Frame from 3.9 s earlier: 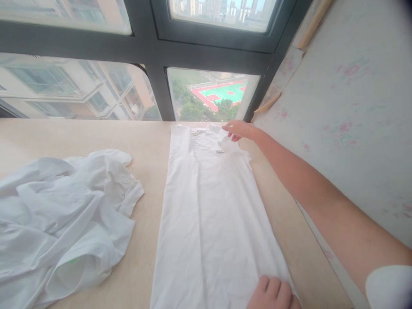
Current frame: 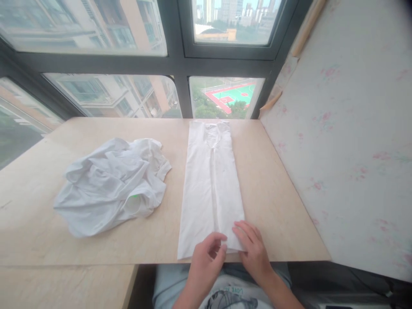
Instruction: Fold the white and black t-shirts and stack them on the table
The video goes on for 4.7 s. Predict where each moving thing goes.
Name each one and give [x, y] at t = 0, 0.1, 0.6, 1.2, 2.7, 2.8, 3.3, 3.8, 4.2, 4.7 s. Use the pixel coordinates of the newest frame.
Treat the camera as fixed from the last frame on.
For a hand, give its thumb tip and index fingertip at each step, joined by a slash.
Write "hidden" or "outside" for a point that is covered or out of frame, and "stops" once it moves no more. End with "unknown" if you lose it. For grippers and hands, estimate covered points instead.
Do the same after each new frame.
white short-sleeved t-shirt: [212, 182] [212, 182] [214, 186] [214, 186] [216, 190] [216, 191] [221, 205] [224, 217] [221, 183] [218, 173]
left hand: [224, 244]/[225, 241] [224, 246]/[225, 243] [215, 255]/[221, 251] [191, 258]/[201, 245] [192, 251]/[201, 242] [199, 260]/[205, 247] [200, 294]/[206, 280] [203, 292]/[209, 297] [192, 155]/[192, 154] [184, 152]/[185, 150]
right hand: [245, 243]/[234, 230] [252, 240]/[237, 230] [258, 250]/[242, 242] [242, 259]/[235, 240] [250, 242]/[244, 237] [251, 244]/[244, 240] [265, 276]/[255, 267] [273, 289]/[272, 297] [249, 155]/[247, 155] [246, 148]/[243, 146]

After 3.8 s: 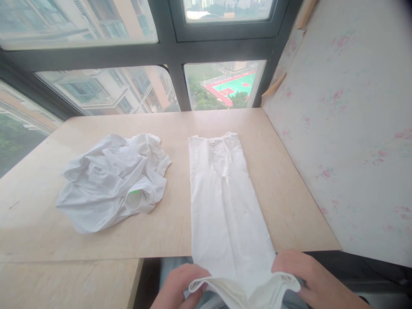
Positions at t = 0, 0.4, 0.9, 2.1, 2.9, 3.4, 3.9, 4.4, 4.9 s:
white short-sleeved t-shirt: [227, 210] [222, 175] [220, 166] [217, 163] [218, 166] [216, 170] [216, 172] [222, 182] [223, 182]
left hand: [206, 286]/[213, 290] [189, 147]/[190, 147] [183, 146]/[184, 144] [194, 194]/[191, 187] [193, 199]/[190, 193] [193, 201]/[191, 198] [192, 206]/[191, 200] [194, 218]/[193, 208] [191, 197]/[192, 195]
right hand: [279, 282]/[278, 290] [250, 145]/[248, 144] [248, 138]/[244, 137] [253, 178]/[250, 177] [251, 186]/[250, 179] [253, 186]/[250, 180] [255, 189]/[252, 183] [263, 205]/[260, 197] [210, 191]/[214, 176]

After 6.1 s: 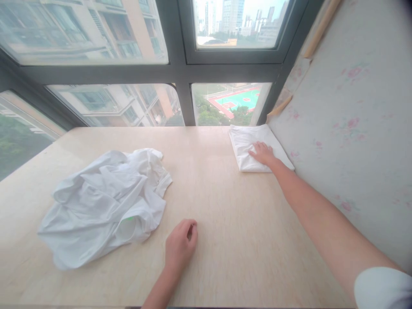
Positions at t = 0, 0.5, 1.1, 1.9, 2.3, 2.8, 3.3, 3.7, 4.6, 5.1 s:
white sleeveless shirt with black lettering: [103, 204] [103, 204] [103, 204] [118, 197] [117, 205] [150, 176] [180, 150] [186, 194] [180, 193] [186, 205]
left hand: [194, 228]/[196, 228] [193, 228]/[196, 227] [150, 212]/[151, 202] [105, 201]/[107, 195] [71, 189]/[77, 185] unknown
right hand: [250, 151]/[253, 144] [224, 220]/[219, 207] [227, 246]/[220, 230] [228, 245]/[221, 230] [228, 246]/[221, 231] [228, 246]/[222, 232] [231, 245]/[224, 227] [231, 245]/[223, 229] [233, 246]/[224, 234] [232, 247]/[223, 234]

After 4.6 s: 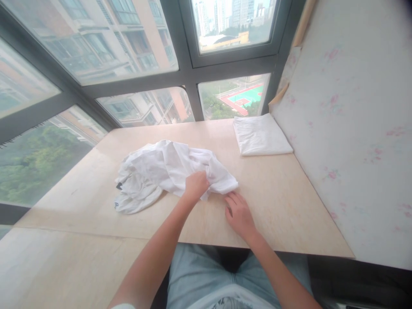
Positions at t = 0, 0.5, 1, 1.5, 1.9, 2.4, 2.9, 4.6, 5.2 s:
white sleeveless shirt with black lettering: [189, 169] [192, 171] [187, 172] [187, 172] [186, 173] [186, 176] [189, 178] [212, 154] [226, 179]
left hand: [206, 181]/[205, 181] [193, 174]/[196, 168] [168, 171]/[168, 165] [188, 179]/[181, 167] [214, 206]/[214, 202] [209, 204]/[208, 200] [210, 217]/[211, 215] [115, 27]/[117, 41] [182, 139]/[183, 135]
right hand: [230, 207]/[223, 199] [229, 207]/[223, 199] [230, 207]/[226, 197] [231, 210]/[223, 203] [221, 198]/[217, 191] [205, 188]/[201, 178] [180, 169]/[177, 163] outside [250, 116]/[248, 107]

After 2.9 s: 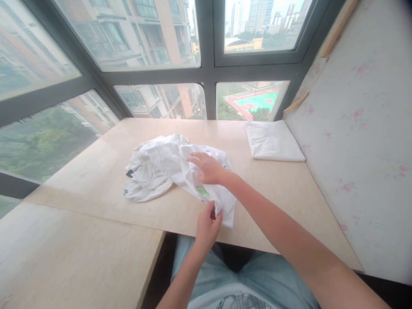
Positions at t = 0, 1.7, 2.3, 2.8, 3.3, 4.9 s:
white sleeveless shirt with black lettering: [200, 173] [239, 150] [234, 178] [234, 178] [233, 175] [233, 179]
left hand: [221, 213]/[222, 211] [161, 15]/[155, 30] [195, 134]/[196, 131] [170, 176]/[174, 171] [181, 206]/[181, 198] [169, 213]/[167, 211]
right hand: [196, 162]/[193, 156] outside [266, 119]/[264, 110] [295, 199]/[295, 197] [300, 230]/[298, 218] [308, 218]/[303, 214]

